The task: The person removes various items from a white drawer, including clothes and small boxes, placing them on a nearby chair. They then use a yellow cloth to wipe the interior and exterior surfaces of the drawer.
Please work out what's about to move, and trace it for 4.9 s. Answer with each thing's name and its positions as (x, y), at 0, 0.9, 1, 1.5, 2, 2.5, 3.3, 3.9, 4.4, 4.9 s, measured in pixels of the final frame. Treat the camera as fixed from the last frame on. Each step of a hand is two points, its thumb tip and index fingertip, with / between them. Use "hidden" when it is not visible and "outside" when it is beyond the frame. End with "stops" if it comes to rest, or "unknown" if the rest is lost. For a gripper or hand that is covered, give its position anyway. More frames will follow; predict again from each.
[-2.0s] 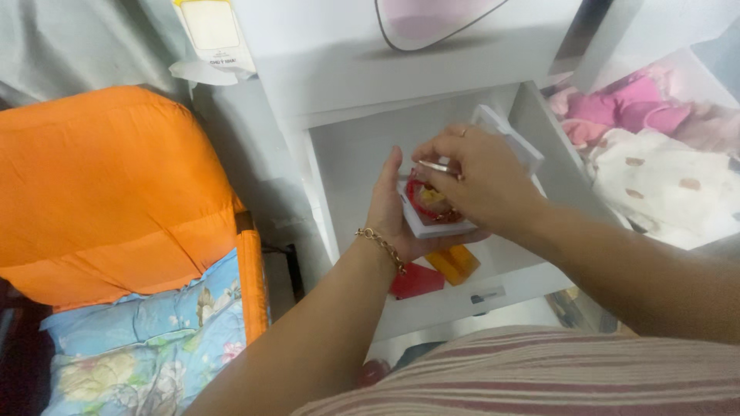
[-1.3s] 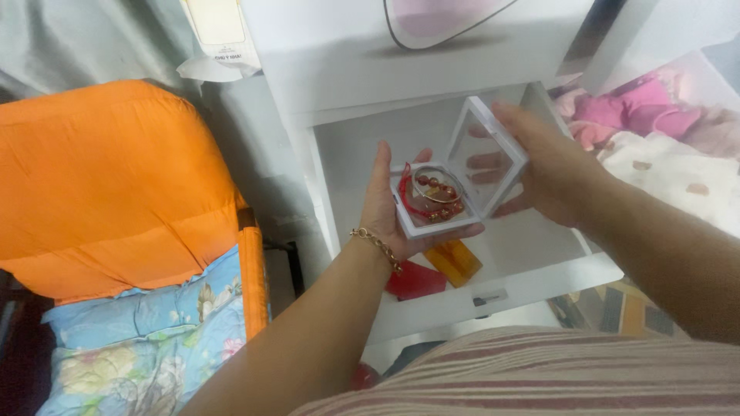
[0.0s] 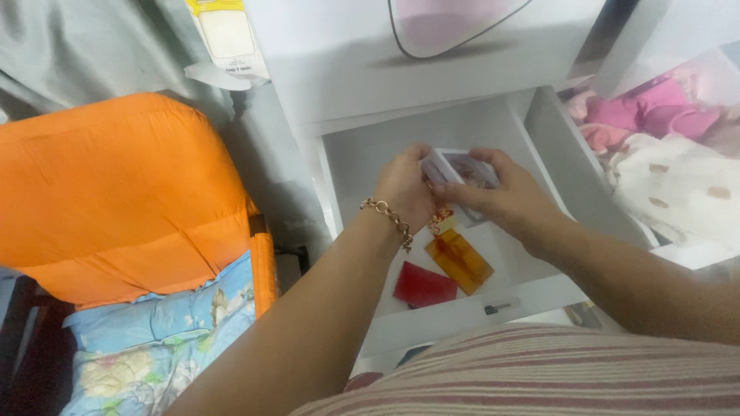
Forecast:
clear jewelry case with white frame: (465, 179) (384, 165) (377, 169) (360, 202) (348, 222) (337, 219) (323, 215) (324, 217) (371, 212) (679, 208)
orange-yellow packet: (459, 260) (459, 260) (459, 260) (430, 260) (422, 242) (381, 290) (391, 209) (293, 284) (339, 296) outside
red envelope: (424, 285) (424, 285) (424, 285) (424, 285) (424, 285) (429, 285) (394, 204) (357, 275) (405, 280) outside
gold and red patterned envelope: (443, 221) (443, 221) (443, 221) (428, 221) hidden hidden (406, 229) (345, 295) (389, 311) outside
left hand: (425, 143)/(441, 154) (383, 178)/(366, 183) (375, 186)/(358, 187) (362, 222)/(352, 210) (346, 228)/(331, 229) (339, 221)/(313, 216) (326, 215)/(307, 218) (309, 231)/(294, 230) (358, 233)/(345, 226) outside/(705, 214)
right hand: (447, 191)/(472, 155) (442, 236)/(458, 234) (445, 252)/(458, 242) (428, 251)/(434, 240) (437, 253)/(446, 221) (392, 298)/(418, 282) (393, 185)/(400, 180) (397, 293)/(388, 282) (397, 255)/(385, 237) outside

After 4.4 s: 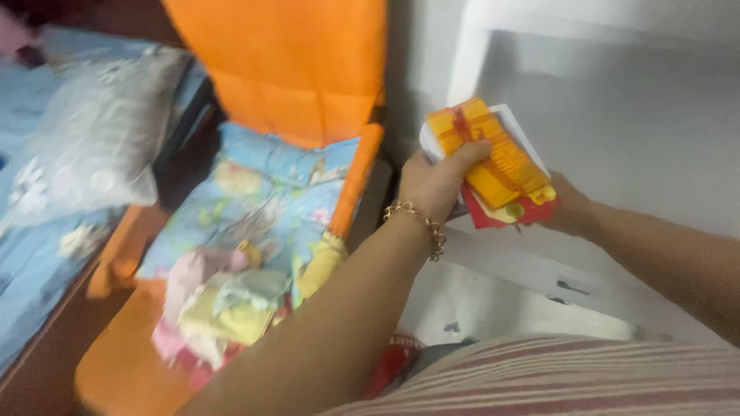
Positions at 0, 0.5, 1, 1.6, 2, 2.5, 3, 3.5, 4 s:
clear jewelry case with white frame: (504, 133) outside outside hidden hidden hidden hidden hidden hidden
orange-yellow packet: (486, 153) outside outside hidden hidden hidden hidden hidden hidden
red envelope: (509, 210) outside outside hidden hidden hidden hidden hidden hidden
gold and red patterned envelope: (512, 202) outside hidden hidden hidden hidden hidden hidden hidden
left hand: (484, 145)/(466, 140) outside unknown
right hand: (495, 199)/(489, 178) outside unknown

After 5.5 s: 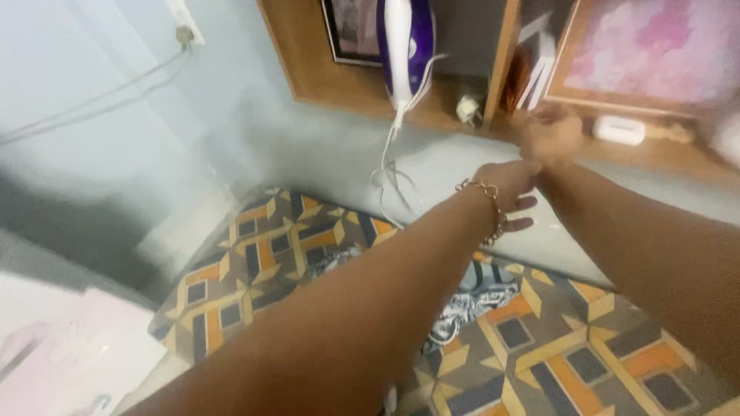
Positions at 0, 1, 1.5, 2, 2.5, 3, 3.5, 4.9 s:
left hand: (542, 163)/(538, 172) outside outside outside outside outside outside outside
right hand: (532, 126)/(536, 114) outside outside outside outside outside outside outside

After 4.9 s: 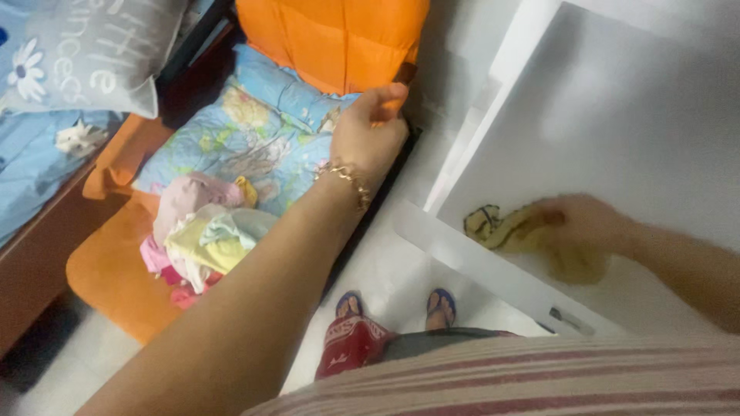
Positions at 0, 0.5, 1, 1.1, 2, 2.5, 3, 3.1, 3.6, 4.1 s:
yellow cloth with dark stripes: (541, 239) (576, 225) (576, 225) (576, 225) (576, 225) (576, 225) (576, 225) (576, 225) (576, 225) (635, 166)
white plastic drawer: (601, 191) (601, 191) (601, 191) (601, 191) (601, 191) (586, 197) (575, 215) (575, 224) (593, 231) (704, 290)
left hand: (403, 123)/(407, 90) (545, 152)/(615, 64) (370, 116)/(361, 107) (314, 105)/(293, 91) (468, 145)/(462, 98) (468, 122)/(460, 99) (470, 123)/(465, 114) (468, 148)/(462, 140) (434, 253)/(454, 206) (486, 385)/(510, 275)
right hand: (529, 231)/(525, 215) (553, 118)/(528, 130) (419, 92)/(419, 91) (454, 71)/(454, 63) (663, 162)/(687, 161) (711, 187)/outside (733, 226)/outside outside outside (591, 179)/(609, 115)

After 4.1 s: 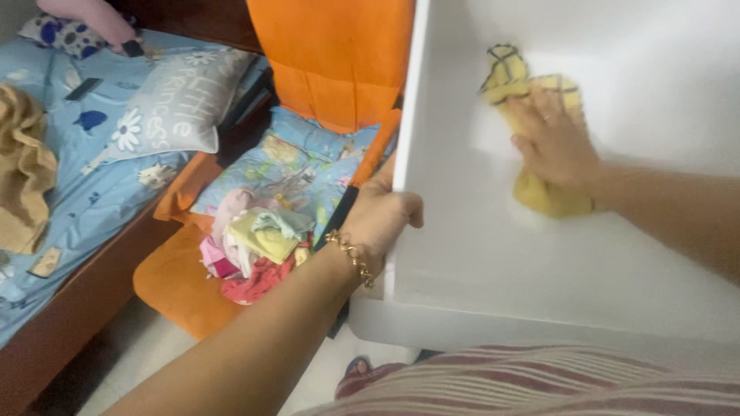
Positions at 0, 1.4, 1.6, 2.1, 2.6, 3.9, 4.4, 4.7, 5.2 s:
yellow cloth with dark stripes: (543, 133) (485, 220) (532, 156) (464, 308) (452, 284) (456, 198) (472, 182) stops
white plastic drawer: (561, 173) (434, 165) (439, 164) (442, 172) (402, 170) (454, 180) (462, 188) (490, 162) (581, 129)
left hand: (418, 217)/(432, 160) (411, 184)/(446, 120) (394, 197)/(425, 134) (376, 205)/(409, 151) (367, 196)/(395, 133) (382, 196)/(408, 140) (356, 219)/(373, 183) (366, 178)/(385, 148) (451, 31)/(455, 46)
right hand: (505, 134)/(509, 92) (468, 156)/(463, 143) (544, 105)/(547, 84) (445, 294)/(478, 310) (447, 293)/(472, 301) (455, 163)/(443, 137) (561, 152)/(595, 109) (588, 174)/(585, 169) (728, 146)/outside

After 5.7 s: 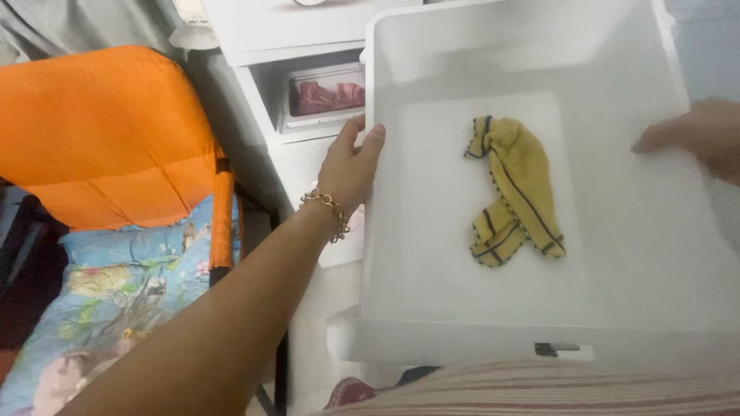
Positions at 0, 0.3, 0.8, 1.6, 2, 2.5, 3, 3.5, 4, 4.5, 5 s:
yellow cloth with dark stripes: (516, 191) (516, 191) (527, 197) (513, 168) (482, 199) (493, 178) (523, 145) (503, 188) (496, 189) (381, 97) (389, 28)
white plastic drawer: (520, 191) (555, 180) (593, 193) (577, 174) (579, 183) (608, 188) (608, 188) (608, 188) (608, 188) (564, 182) (599, 185)
left hand: (379, 129)/(366, 119) (408, 130)/(390, 120) (414, 120)/(395, 28) (407, 119)/(377, 42) (418, 121)/(396, 61) (480, 111)/(440, 107) (537, 139)/(486, 138) (497, 128)/(479, 136) (546, 173)/(506, 158) (405, 190)/(382, 139) (420, 194)/(412, 135)
right hand: (631, 150)/(652, 151) (636, 143)/(650, 134) (531, 184)/(517, 147) (504, 137)/(499, 112) (435, 182)/(442, 164) (512, 132)/(476, 124) (525, 100)/(507, 99) (535, 125)/(516, 114) (526, 133)/(478, 170) (382, 111)/(369, 87) (393, 21)/(391, 15)

